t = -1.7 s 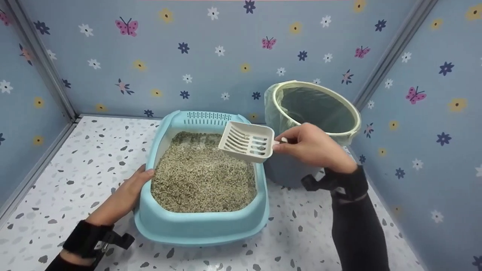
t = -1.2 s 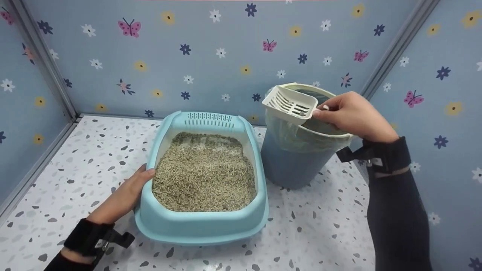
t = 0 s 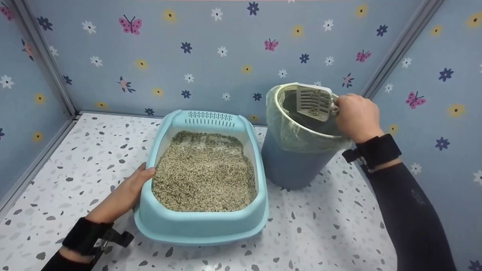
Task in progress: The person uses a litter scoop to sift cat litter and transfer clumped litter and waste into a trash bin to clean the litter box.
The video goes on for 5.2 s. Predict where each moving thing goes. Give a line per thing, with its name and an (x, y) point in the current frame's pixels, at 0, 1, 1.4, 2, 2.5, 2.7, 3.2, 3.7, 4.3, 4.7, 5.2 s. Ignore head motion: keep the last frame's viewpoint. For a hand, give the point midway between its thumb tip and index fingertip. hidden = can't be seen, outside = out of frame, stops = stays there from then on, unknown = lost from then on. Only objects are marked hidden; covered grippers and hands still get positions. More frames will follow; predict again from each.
beige slotted litter scoop: (315, 102) (311, 103) (314, 97) (296, 84) (236, 111) (220, 129) (206, 156) (202, 168) (210, 173) stops
right hand: (336, 109) (335, 107) (337, 110) (312, 105) (256, 126) (239, 139) (223, 160) (226, 173) (223, 155) (255, 153) (259, 168)

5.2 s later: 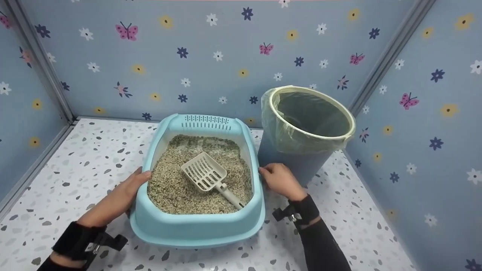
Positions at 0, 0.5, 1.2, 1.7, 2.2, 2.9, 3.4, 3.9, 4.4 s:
light blue litter box: (199, 181) (200, 182) (197, 181) (198, 181) (196, 181) (189, 181) (187, 181) stops
left hand: (142, 165) (152, 183) (144, 175) (137, 184) (134, 180) (119, 167) (113, 163) (111, 162) (116, 169)
right hand: (255, 170) (250, 169) (250, 175) (251, 165) (250, 168) (251, 167) (251, 169) (248, 178) (260, 167)

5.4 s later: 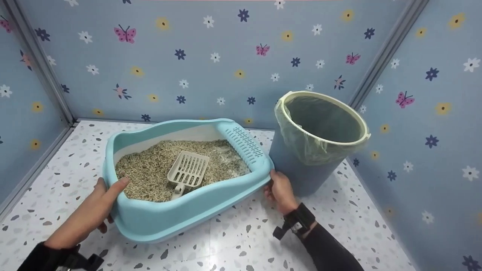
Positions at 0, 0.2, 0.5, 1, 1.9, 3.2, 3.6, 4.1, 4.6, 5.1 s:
left hand: (112, 171) (114, 170) (113, 161) (110, 169) (111, 169) (106, 166) (104, 158) (102, 165) (103, 159) (106, 159)
right hand: (265, 170) (265, 171) (265, 181) (268, 176) (266, 174) (260, 174) (257, 180) (259, 172) stops

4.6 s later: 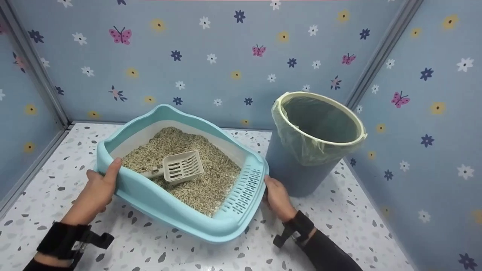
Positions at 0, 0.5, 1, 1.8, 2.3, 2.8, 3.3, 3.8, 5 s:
left hand: (99, 162) (101, 162) (112, 165) (125, 157) (133, 170) (132, 161) (135, 169) (135, 164) unknown
right hand: (257, 175) (258, 174) (259, 173) (259, 182) (255, 174) (251, 184) (244, 170) (246, 181) unknown

